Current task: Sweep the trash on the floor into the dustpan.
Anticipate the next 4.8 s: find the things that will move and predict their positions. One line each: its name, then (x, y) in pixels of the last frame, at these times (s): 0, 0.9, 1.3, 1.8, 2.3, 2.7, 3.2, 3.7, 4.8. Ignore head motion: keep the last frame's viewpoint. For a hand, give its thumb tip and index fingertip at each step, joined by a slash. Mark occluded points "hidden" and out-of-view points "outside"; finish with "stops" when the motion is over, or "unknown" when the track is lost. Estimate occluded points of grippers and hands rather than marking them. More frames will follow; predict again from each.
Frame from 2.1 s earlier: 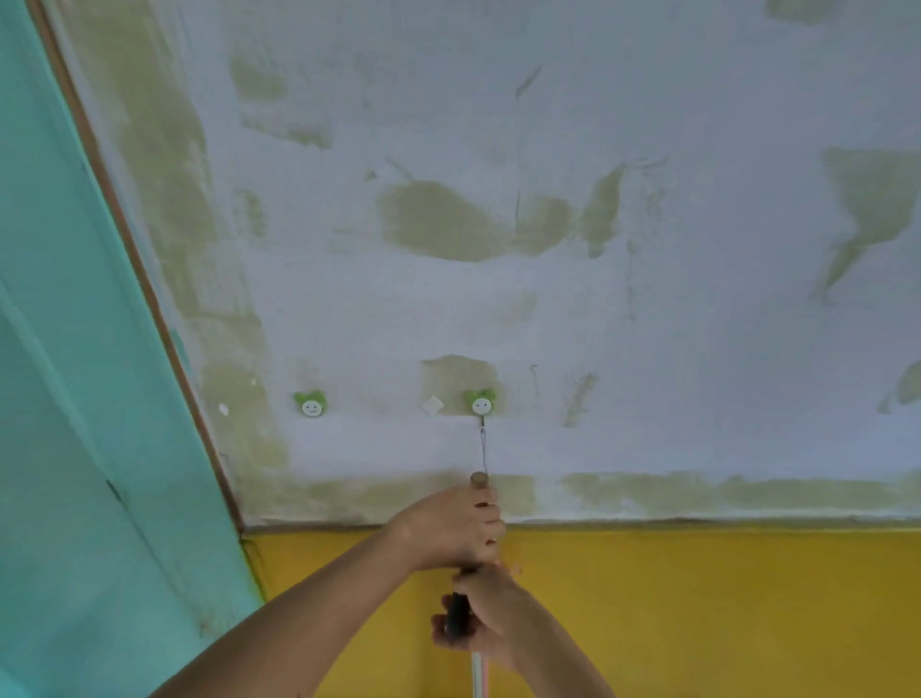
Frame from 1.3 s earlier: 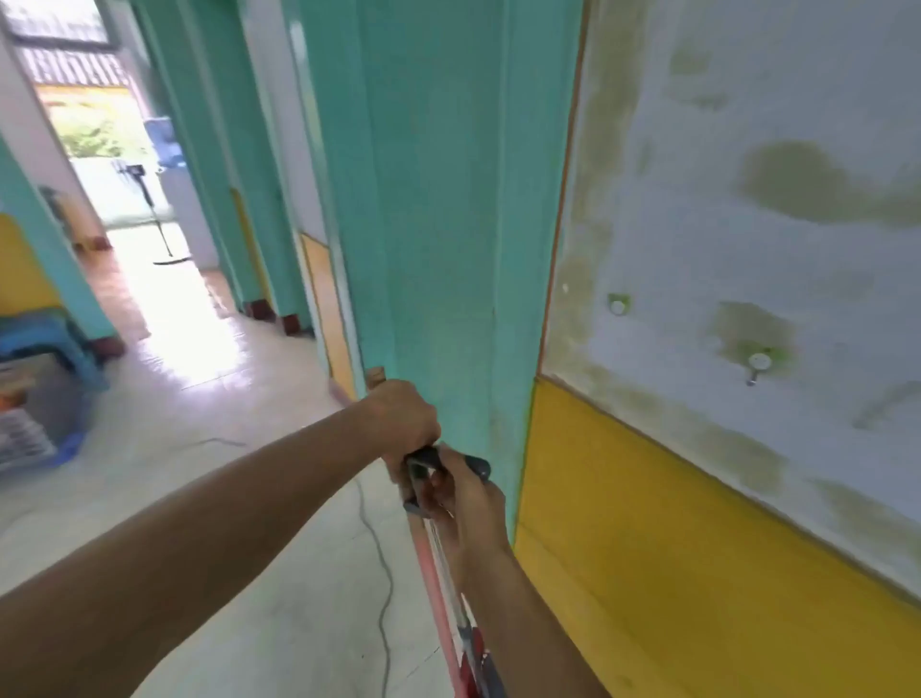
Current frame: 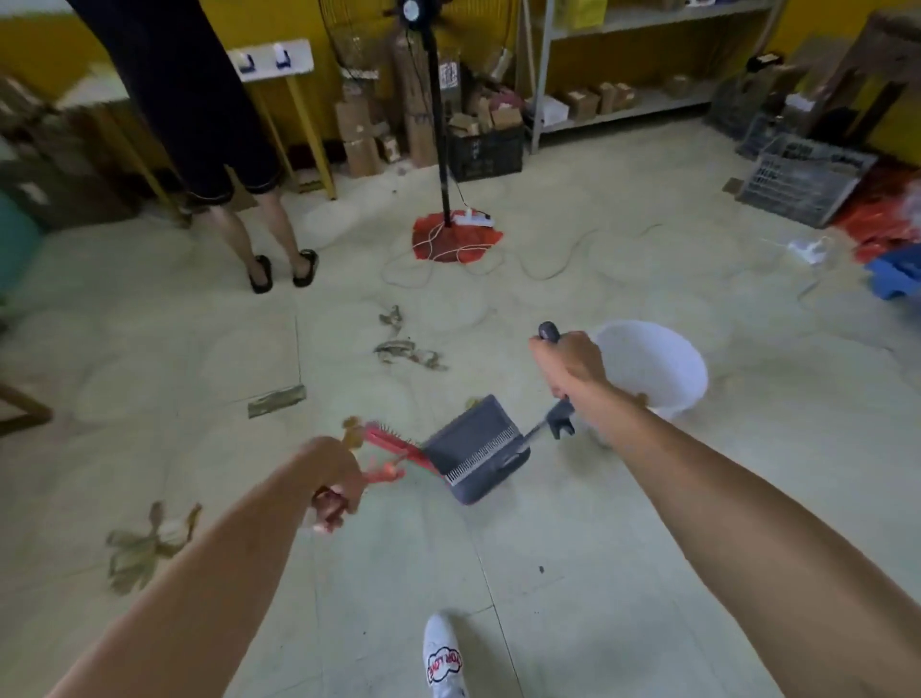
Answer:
red broom with wooden handle: (383, 463) (417, 358) (341, 340) (353, 379) (326, 467) (235, 452) (20, 518) (33, 538) (212, 354)
gray long-handled dustpan: (479, 449) (534, 383) (493, 375) (490, 380) (429, 466) (357, 515) (183, 499) (183, 453) (293, 368)
flat brown tape strip: (276, 400) (276, 400) (276, 400) (276, 400) (276, 400) (276, 400) (276, 400) (276, 400) (229, 325)
crumpled yellow-orange tape scrap: (353, 430) (353, 430) (353, 430) (353, 430) (353, 430) (353, 430) (353, 430) (353, 430) (308, 413)
crumpled pale green tape scrap: hidden (470, 425) (371, 440) (357, 454) (357, 454) (311, 444) (267, 433) (267, 433) (307, 409)
tangled olive tape strips: (148, 547) (148, 547) (148, 547) (148, 547) (148, 547) (148, 547) (148, 547) (170, 535) (304, 454)
left hand: (341, 498)/(337, 506) (354, 345)/(360, 358) (282, 308)/(275, 321) (273, 350)/(279, 357) (230, 444)/(244, 447) (125, 442)/(122, 447) outside (70, 538)/(83, 524) (169, 360)/(176, 373)
right hand: (540, 344)/(545, 362) (539, 301)/(552, 300) (505, 279)/(511, 279) (503, 288)/(507, 284) (478, 384)/(477, 405) (372, 408)/(373, 424) (200, 418)/(195, 425) (176, 384)/(175, 397) (298, 303)/(302, 306)

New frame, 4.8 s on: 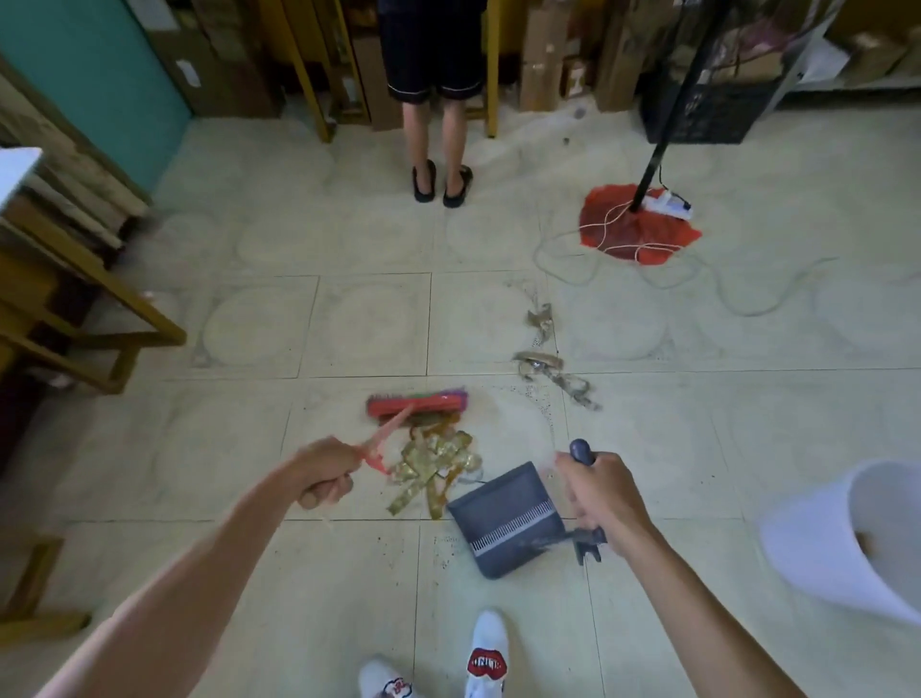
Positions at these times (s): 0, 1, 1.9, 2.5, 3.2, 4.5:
red broom with wooden handle: (389, 427) (500, 286) (459, 402) (410, 463) (268, 464) (282, 452)
gray long-handled dustpan: (508, 520) (567, 369) (602, 586) (555, 625) (468, 572) (447, 546)
long twisted gray tape scrap: (555, 377) (540, 388) (487, 449) (473, 463) (471, 450) (471, 450)
small crumpled gray tape scrap: (541, 321) (534, 301) hidden hidden hidden hidden
left hand: (352, 466)/(357, 486) (451, 284)/(450, 293) (388, 376)/(388, 382) (357, 466)/(342, 476) (236, 512)/(238, 529) (225, 533)/(246, 546)
right hand: (558, 459)/(572, 479) (629, 355)/(632, 363) (689, 543)/(713, 565) (644, 602)/(669, 640) (549, 529)/(558, 561) (496, 492)/(507, 517)

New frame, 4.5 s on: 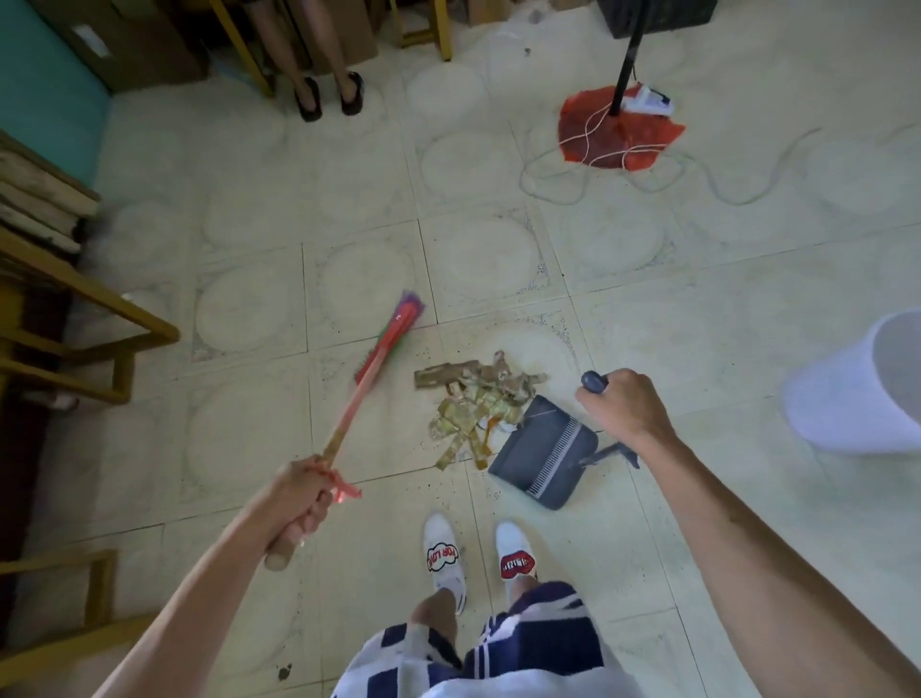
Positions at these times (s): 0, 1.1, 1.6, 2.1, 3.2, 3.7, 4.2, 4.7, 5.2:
red broom with wooden handle: (357, 400) (512, 674) (418, 502) (355, 387) (409, 371) (369, 337) (370, 346) (421, 434) (449, 475)
gray long-handled dustpan: (545, 452) (598, 517) (631, 474) (551, 434) (500, 406) (508, 415) (508, 409) (547, 437) (579, 475)
flat brown tape strip: (445, 374) (445, 374) (445, 374) (445, 374) (445, 374) (445, 374) (445, 374) (450, 381) (535, 438)
tangled olive tape strips: (468, 422) (468, 422) (461, 418) (451, 412) (451, 412) (451, 412) (451, 412) (463, 427) (520, 479)
left hand: (325, 486)/(349, 493) outside/(521, 681) unknown
right hand: (583, 392)/(601, 412) (578, 410)/(596, 436) (624, 375)/(637, 395) (591, 381)/(608, 398) (561, 391)/(570, 408) (575, 378)/(586, 394) (552, 381)/(566, 399) (549, 366)/(562, 372) (563, 374)/(570, 382)

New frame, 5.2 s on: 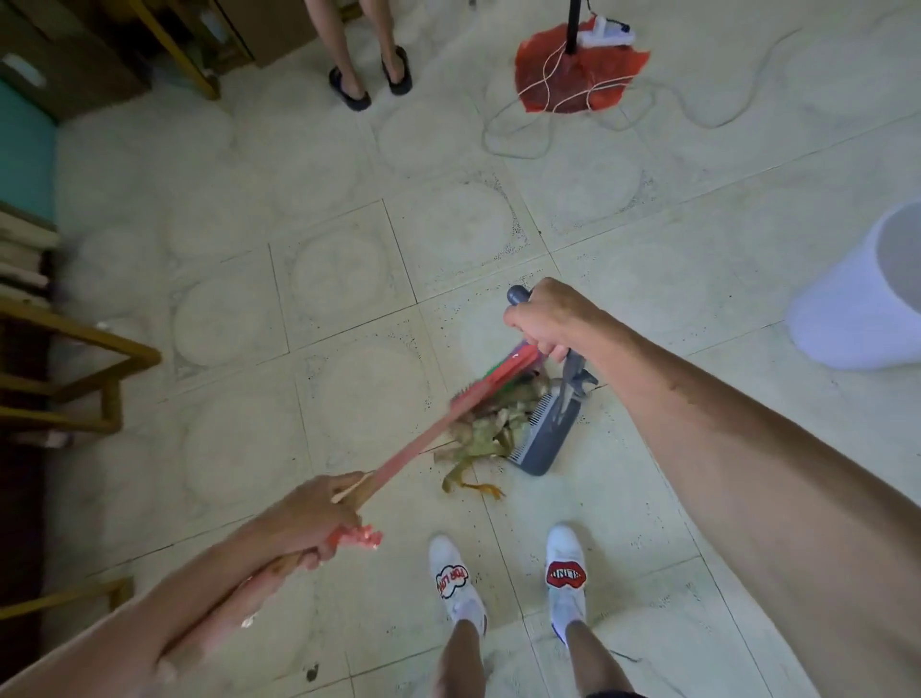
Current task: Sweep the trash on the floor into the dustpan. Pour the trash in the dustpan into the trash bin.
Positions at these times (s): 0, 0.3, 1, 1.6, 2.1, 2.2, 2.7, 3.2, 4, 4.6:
red broom with wooden handle: (410, 450) (360, 489) (424, 489) (496, 516) (454, 385) (483, 356) (506, 422) (480, 361) (631, 383) outside
gray long-handled dustpan: (544, 427) (545, 449) (572, 486) (583, 494) (590, 463) (585, 454) (584, 443) (594, 448) (722, 450) outside
flat brown tape strip: (507, 399) (499, 424) (532, 436) hidden hidden hidden hidden hidden hidden hidden
tangled olive tape strips: (484, 443) (480, 472) (539, 477) (548, 473) (550, 435) (549, 420) (565, 413) (568, 408) (687, 417) outside
left hand: (356, 525)/(366, 477) (328, 578)/(330, 592) (398, 541)/(420, 550) (494, 597)/(493, 577) (397, 459)/(410, 435) (424, 417)/(430, 415) (448, 449)/(450, 441) (393, 410)/(412, 405) (574, 360)/(579, 382) outside
right hand: (512, 319)/(519, 326) (541, 359)/(551, 376) (571, 391)/(585, 408) (545, 379)/(569, 404) (620, 378)/(638, 395) (636, 387)/(651, 401) (680, 406)/(697, 417) (673, 395)/(685, 419) (848, 330)/(891, 384) unknown

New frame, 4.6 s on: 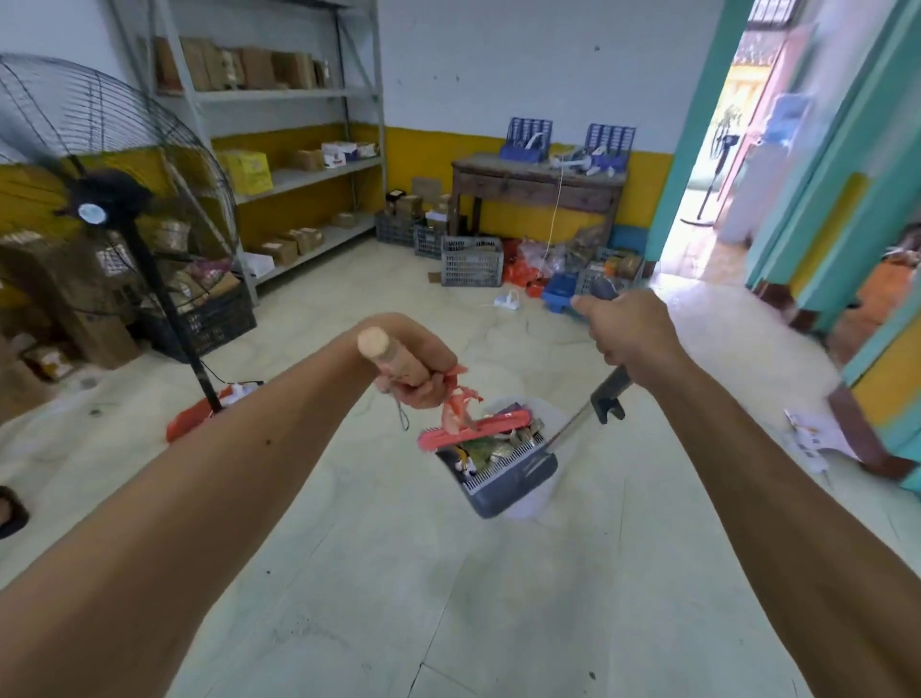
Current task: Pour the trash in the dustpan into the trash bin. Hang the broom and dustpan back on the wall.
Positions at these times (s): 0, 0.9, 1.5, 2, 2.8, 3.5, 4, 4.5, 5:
red broom with wooden handle: (452, 410) (441, 362) (420, 356) (441, 350) (438, 340) (476, 352) (508, 350) (612, 298) (742, 293)
gray long-handled dustpan: (501, 466) (531, 353) (514, 363) (510, 352) (517, 366) (556, 349) (552, 354) (625, 393) (805, 357)
tangled olive tape strips: (486, 449) (526, 417) (504, 425) hidden hidden (524, 438) (524, 438) (524, 438) hidden
left hand: (453, 379)/(439, 386) (415, 377)/(419, 376) (407, 382)/(405, 380) (434, 375)/(421, 384) (418, 370)/(403, 363) (457, 370)/(466, 370) (504, 348)/(513, 350) (633, 258)/(641, 261) (783, 240)/(783, 242)
right hand: (575, 298)/(589, 322) (480, 454)/(507, 452) (460, 437)/(487, 438) (475, 387)/(505, 392) (517, 332)/(551, 341) (540, 339)/(567, 327) (591, 251)/(608, 282) (745, 232)/(735, 239) outside

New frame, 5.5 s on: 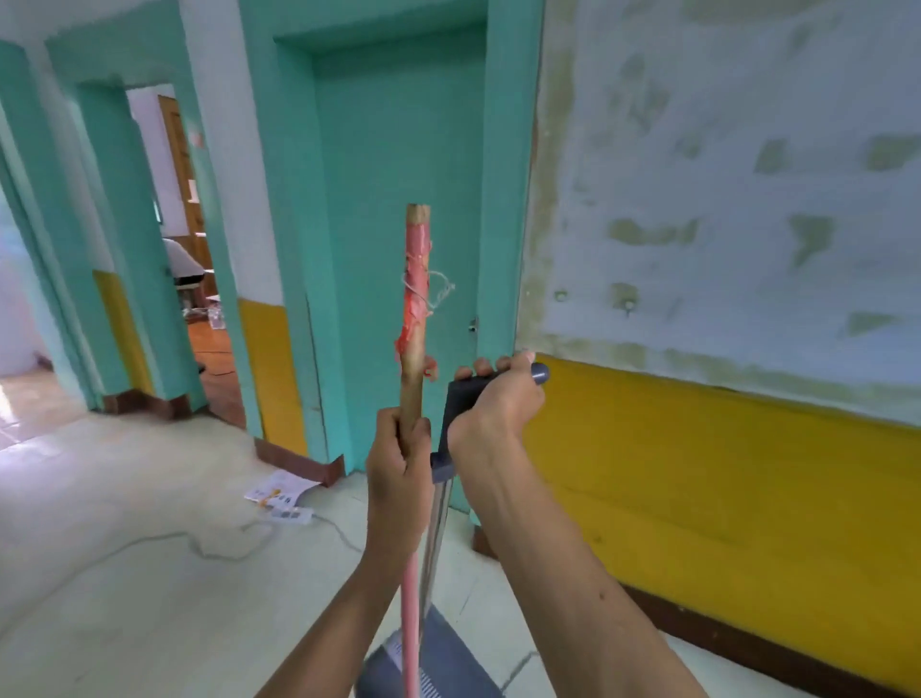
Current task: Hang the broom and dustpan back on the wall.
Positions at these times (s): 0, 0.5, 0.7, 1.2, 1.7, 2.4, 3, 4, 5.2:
red broom with wooden handle: (412, 489) (515, 394) (555, 374) (603, 356) (624, 342) (618, 330) (617, 332) (613, 345) (604, 367)
gray long-handled dustpan: (432, 648) (522, 519) (564, 488) (615, 448) (612, 396) (614, 376) (612, 374) (600, 368) (603, 391)
left hand: (420, 421)/(426, 432) (523, 383)/(528, 387) (591, 378)/(575, 354) (632, 361)/(625, 346) (643, 357)/(639, 345) (640, 350)/(637, 341) (625, 367)/(621, 365) (618, 306)/(623, 305) (616, 326)/(619, 329)
right hand: (519, 351)/(497, 362) (598, 327)/(582, 331) (633, 309)/(616, 314) (709, 275)/(728, 283) (640, 297)/(645, 293) (668, 244)/(664, 244) (639, 264)/(631, 257) (660, 276)/(639, 293) (637, 304)/(624, 314)

